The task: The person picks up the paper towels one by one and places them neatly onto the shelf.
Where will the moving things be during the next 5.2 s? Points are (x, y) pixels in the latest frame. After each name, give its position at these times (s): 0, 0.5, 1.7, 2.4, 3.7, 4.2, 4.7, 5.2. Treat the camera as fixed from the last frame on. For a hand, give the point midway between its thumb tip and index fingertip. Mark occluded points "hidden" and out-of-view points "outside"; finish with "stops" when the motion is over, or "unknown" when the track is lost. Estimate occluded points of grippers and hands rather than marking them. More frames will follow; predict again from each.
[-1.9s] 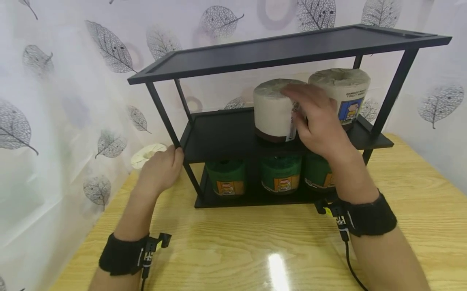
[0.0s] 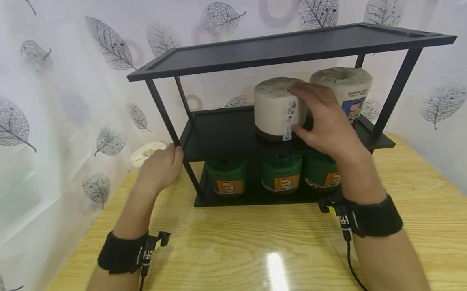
right hand: (293, 109) (290, 113) (294, 97) (308, 93) (297, 96) (297, 97) (294, 100) (291, 100)

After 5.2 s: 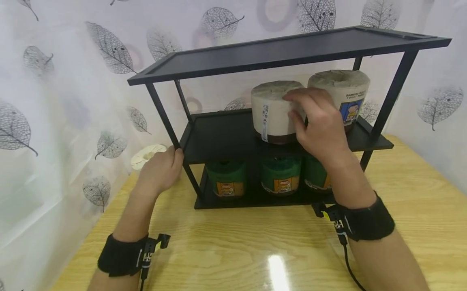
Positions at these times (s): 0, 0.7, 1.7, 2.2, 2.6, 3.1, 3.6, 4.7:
right hand: (290, 102) (288, 103) (296, 97) (293, 100) (291, 100) (295, 97) (309, 90) (299, 100)

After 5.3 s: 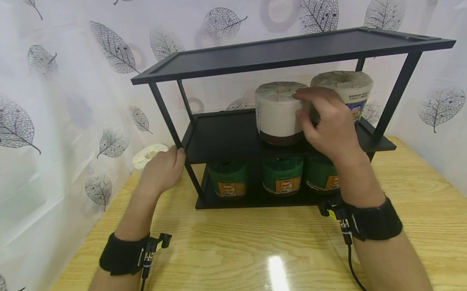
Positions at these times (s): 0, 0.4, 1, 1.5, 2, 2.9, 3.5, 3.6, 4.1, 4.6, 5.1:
right hand: (299, 102) (296, 103) (296, 101) (302, 98) (306, 100) (290, 106) (292, 103) (299, 96) stops

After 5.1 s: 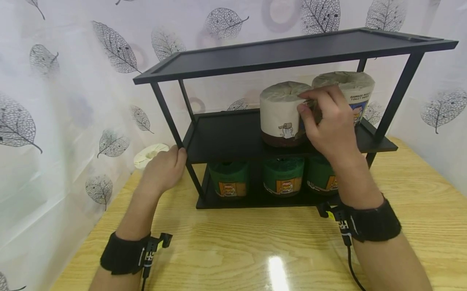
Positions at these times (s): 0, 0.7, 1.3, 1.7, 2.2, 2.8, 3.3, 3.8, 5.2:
right hand: (303, 98) (306, 99) (304, 100) (303, 102) (303, 101) (301, 102) (301, 102) (299, 102) (419, 56)

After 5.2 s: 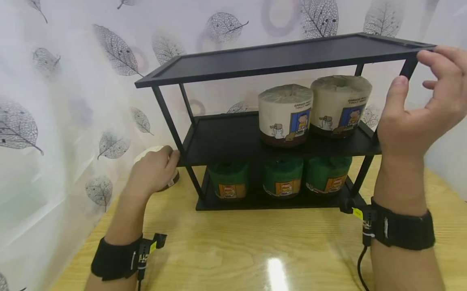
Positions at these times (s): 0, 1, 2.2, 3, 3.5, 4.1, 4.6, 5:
white wrapped paper roll with brown base: (157, 168) (159, 169) (160, 170) (146, 151) (136, 136) (132, 139) (189, 146) (202, 138)
left hand: (175, 158) (161, 161) (158, 158) (143, 139) (125, 128) (118, 135) (179, 155) (196, 155)
right hand: (413, 62) (411, 83) (374, 117) stops

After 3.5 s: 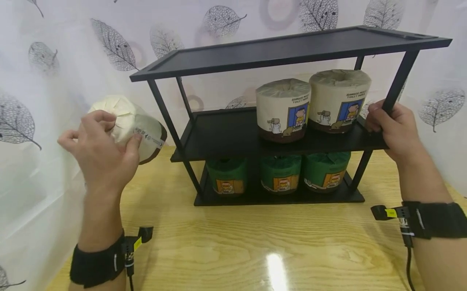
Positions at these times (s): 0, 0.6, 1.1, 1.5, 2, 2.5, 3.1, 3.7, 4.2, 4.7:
white wrapped paper roll with brown base: (129, 130) (122, 132) (178, 138) (188, 130) (203, 128) (205, 125) (207, 122) (211, 117) stops
left hand: (120, 123) (113, 129) (174, 150) (191, 149) (197, 136) (199, 146) (204, 147) (212, 146) (216, 121) (225, 115)

